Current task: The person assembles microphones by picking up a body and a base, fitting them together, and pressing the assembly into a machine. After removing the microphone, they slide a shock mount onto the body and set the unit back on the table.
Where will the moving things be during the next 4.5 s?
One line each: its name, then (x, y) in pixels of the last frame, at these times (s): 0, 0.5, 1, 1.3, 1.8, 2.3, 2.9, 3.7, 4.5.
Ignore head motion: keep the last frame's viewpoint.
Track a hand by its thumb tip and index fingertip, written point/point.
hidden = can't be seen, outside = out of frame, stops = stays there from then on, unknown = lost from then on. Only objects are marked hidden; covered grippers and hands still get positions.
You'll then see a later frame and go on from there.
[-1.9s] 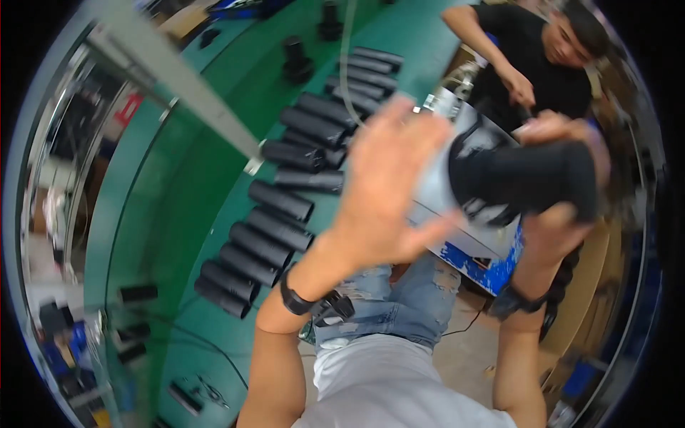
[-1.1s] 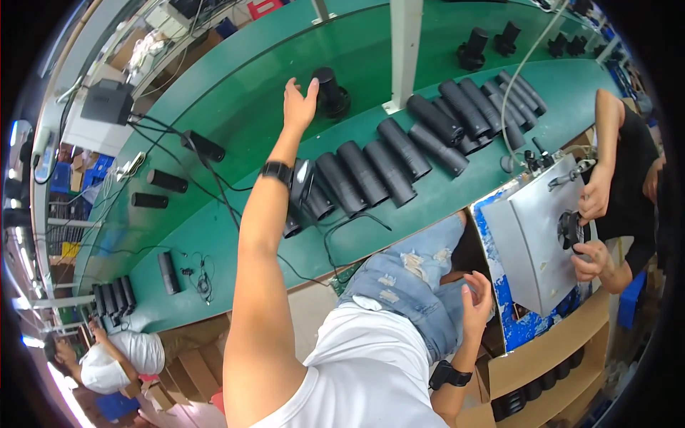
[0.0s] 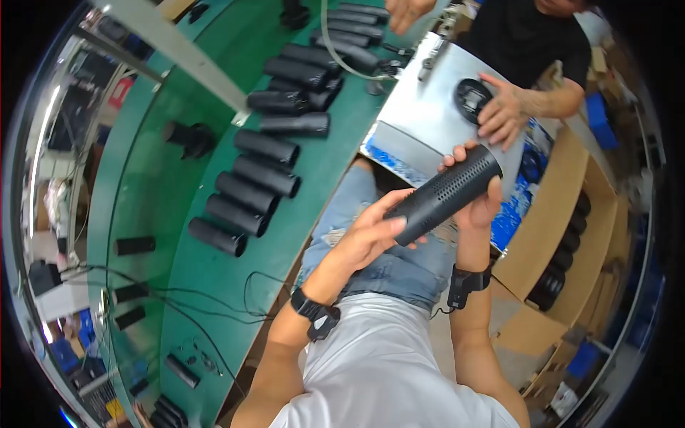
black cylindrical microphone body: (443, 196) (475, 224) (533, 101) (501, 79) (488, 85) (495, 85) (492, 86) (177, 147) (178, 151)
black ring shock mount: (473, 101) (473, 101) (473, 101) (473, 101) (473, 101) (473, 101) (473, 101) (186, 159) (195, 156)
left hand: (400, 217)/(421, 197) (434, 252)/(439, 208) (421, 205)/(421, 178) (405, 212)/(408, 197) (412, 210)/(416, 201) (404, 122)/(409, 117) (401, 52)/(391, 52) (207, 147)/(186, 145) (235, 225)/(200, 235)
right hand: (502, 183)/(465, 144) (518, 250)/(512, 199) (552, 112)/(557, 96) (497, 80)/(507, 63) (481, 79)/(500, 76) (490, 74)/(508, 76) (488, 73)/(503, 74) (379, 195)/(392, 153) (396, 240)/(397, 224)

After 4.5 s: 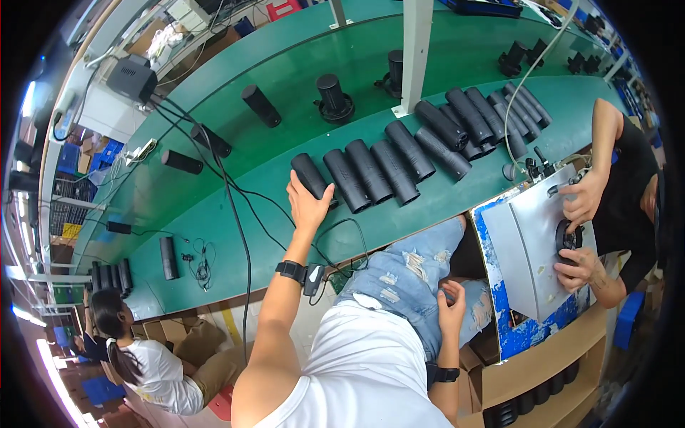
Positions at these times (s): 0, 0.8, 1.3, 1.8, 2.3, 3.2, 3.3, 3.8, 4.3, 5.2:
black cylindrical microphone body: (314, 180) (504, 279) (521, 306) (592, 273) (581, 232) (582, 238) (582, 237) (550, 236) (314, 97) (302, 109)
black cylindrical microphone body: (261, 106) (261, 106) (261, 106) (261, 106) (261, 106) (261, 106) (261, 106) (261, 106) (261, 106) (269, 87)
black ring shock mount: (568, 242) (568, 242) (568, 242) (568, 242) (568, 242) (568, 242) (568, 242) (508, 251) (328, 98) (312, 122)
left hand: (330, 187)/(292, 172) (468, 266)/(484, 273) (485, 277)/(489, 295) (483, 288)/(493, 273) (485, 274)/(490, 269) (543, 157)/(530, 151) (544, 160)/(534, 148) (516, 262)/(538, 210) (326, 102)/(297, 93) (273, 81)/(257, 77)
right hand: (441, 294)/(450, 283) (542, 285)/(528, 246) (540, 347)/(557, 308) (608, 288)/(620, 275) (581, 216)/(593, 222) (582, 222)/(591, 229) (582, 221)/(592, 229) (549, 228)/(572, 212) (441, 297)/(449, 286) (445, 303)/(455, 295)

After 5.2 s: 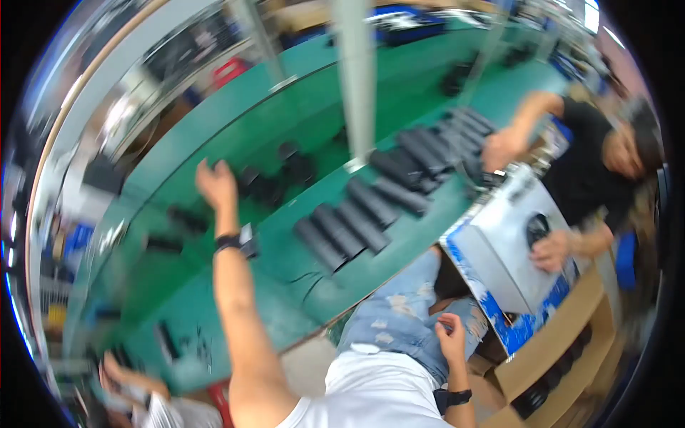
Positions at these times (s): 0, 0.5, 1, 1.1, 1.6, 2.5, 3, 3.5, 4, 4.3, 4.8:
black cylindrical microphone body: (223, 173) (187, 190) (461, 286) (498, 285) (520, 306) (541, 220) (542, 222) (615, 215) (237, 225) (210, 218) (210, 220)
black cylindrical microphone body: (187, 219) (187, 219) (187, 219) (187, 219) (187, 219) (187, 219) (187, 219) (187, 219) (187, 219) (187, 219) (178, 235)
black ring shock mount: (538, 232) (538, 232) (538, 232) (538, 232) (538, 232) (538, 232) (538, 232) (583, 204) (260, 230) (223, 224) (223, 228)
left hand: (224, 166)/(209, 164) (186, 175)/(176, 164) (464, 263)/(467, 224) (473, 281)/(474, 246) (479, 281)/(494, 315) (484, 264)/(488, 270) (490, 169)/(477, 167) (493, 189)/(489, 159) (262, 219)/(238, 216) (220, 211)/(201, 220) (177, 223)/(159, 215)
right hand: (436, 326)/(442, 316) (421, 316)/(427, 307) (475, 293)/(449, 269) (507, 290)/(493, 263) (549, 325)/(548, 287) (534, 212)/(550, 212) (534, 217)/(545, 215) (605, 220)/(606, 198) (436, 288)/(443, 260) (442, 296)/(446, 281) (438, 302)/(443, 288)

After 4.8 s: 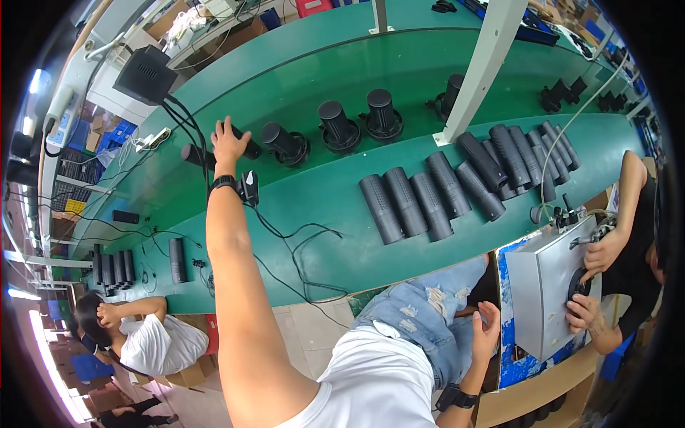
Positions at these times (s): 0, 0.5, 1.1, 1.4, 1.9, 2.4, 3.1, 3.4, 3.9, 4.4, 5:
black cylindrical microphone body: (241, 141) (334, 187) (527, 318) (528, 348) (607, 305) (580, 299) (577, 305) (570, 317) (610, 314) (588, 286) (586, 294)
left hand: (243, 129)/(226, 115) (338, 161)/(342, 149) (502, 333)/(511, 309) (513, 324)/(506, 350) (495, 325)/(495, 326) (566, 305)/(582, 289) (565, 303)/(571, 296) (565, 302)/(568, 300) (565, 298)/(576, 292) (562, 284)/(566, 281) (582, 222)/(584, 216)
right hand: (476, 316)/(486, 304) (480, 305)/(481, 290) (552, 328)/(550, 299) (562, 373)/(575, 338) (620, 302)/(627, 301) (576, 315)/(586, 297) (573, 321)/(583, 302) (567, 330)/(578, 310) (618, 304)/(632, 297) (593, 275)/(606, 280) (590, 287)/(599, 282)

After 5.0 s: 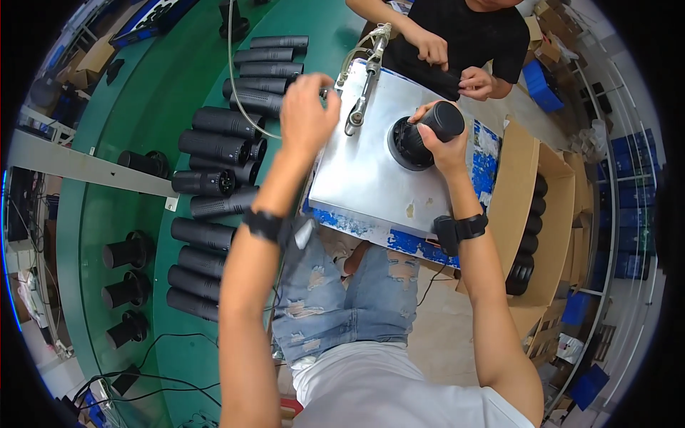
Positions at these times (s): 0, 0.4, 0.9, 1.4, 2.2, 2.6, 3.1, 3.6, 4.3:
black cylindrical microphone body: (432, 128) (435, 129) (345, 258) (109, 381) (129, 364) stops
black cylindrical microphone body: (125, 380) (125, 380) (125, 380) (125, 380) (133, 381) (200, 393) (425, 244) (465, 252) (442, 122)
black ring shock mount: (410, 144) (410, 144) (321, 269) (121, 375) (138, 357) stops
left hand: (332, 94)/(329, 85) (326, 86)/(313, 85) (345, 300)/(302, 249) (110, 364)/(109, 376) (121, 385)/(121, 391) (172, 387)/(167, 379) (408, 299)/(388, 254) (395, 246)/(430, 254) (387, 263)/(394, 256)
right hand: (422, 128)/(428, 110) (420, 127)/(429, 114) (325, 360)/(297, 245) (318, 281)/(306, 262) (312, 280)/(313, 264) (269, 327)/(256, 308) (474, 242)/(437, 206) (529, 294)/(528, 235) (434, 110)/(445, 95)

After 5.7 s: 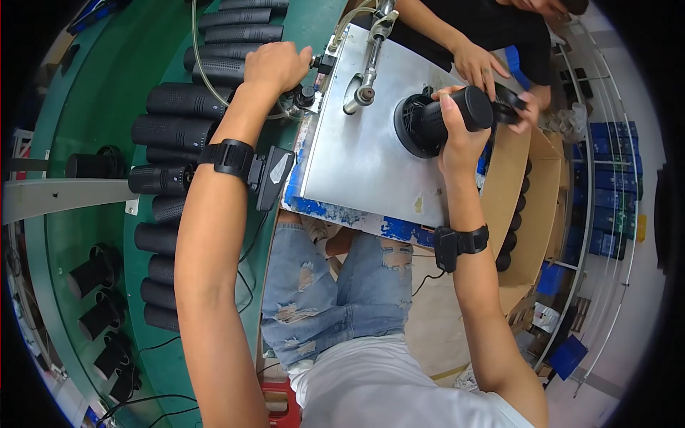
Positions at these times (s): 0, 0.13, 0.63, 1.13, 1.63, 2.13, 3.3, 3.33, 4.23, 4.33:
black cylindrical microphone body: (455, 116) (457, 116) (544, 119) (415, 311) (380, 329) (310, 311) (76, 311) (75, 314) (79, 351) (79, 351)
black ring shock mount: (420, 126) (420, 126) (513, 171) (367, 384) (339, 396) (298, 374) hidden hidden (93, 348) (93, 348)
left hand: (307, 51)/(288, 59) (308, 58)/(287, 63) (392, 203)/(356, 82) (319, 403)/(364, 263) (257, 326)/(364, 301) (322, 342)/(285, 312) (74, 301)/(75, 312) (73, 303)/(74, 314) (218, 311)/(183, 297) (216, 315)/(183, 303)
right hand: (443, 100)/(450, 91) (443, 101)/(450, 92) (607, 139)/(564, 90) (467, 397)/(404, 263) outside/(366, 329) (283, 361)/(275, 309) (317, 289)/(320, 270) (315, 289)/(318, 269) (317, 286)/(318, 269) (318, 282)/(320, 266)

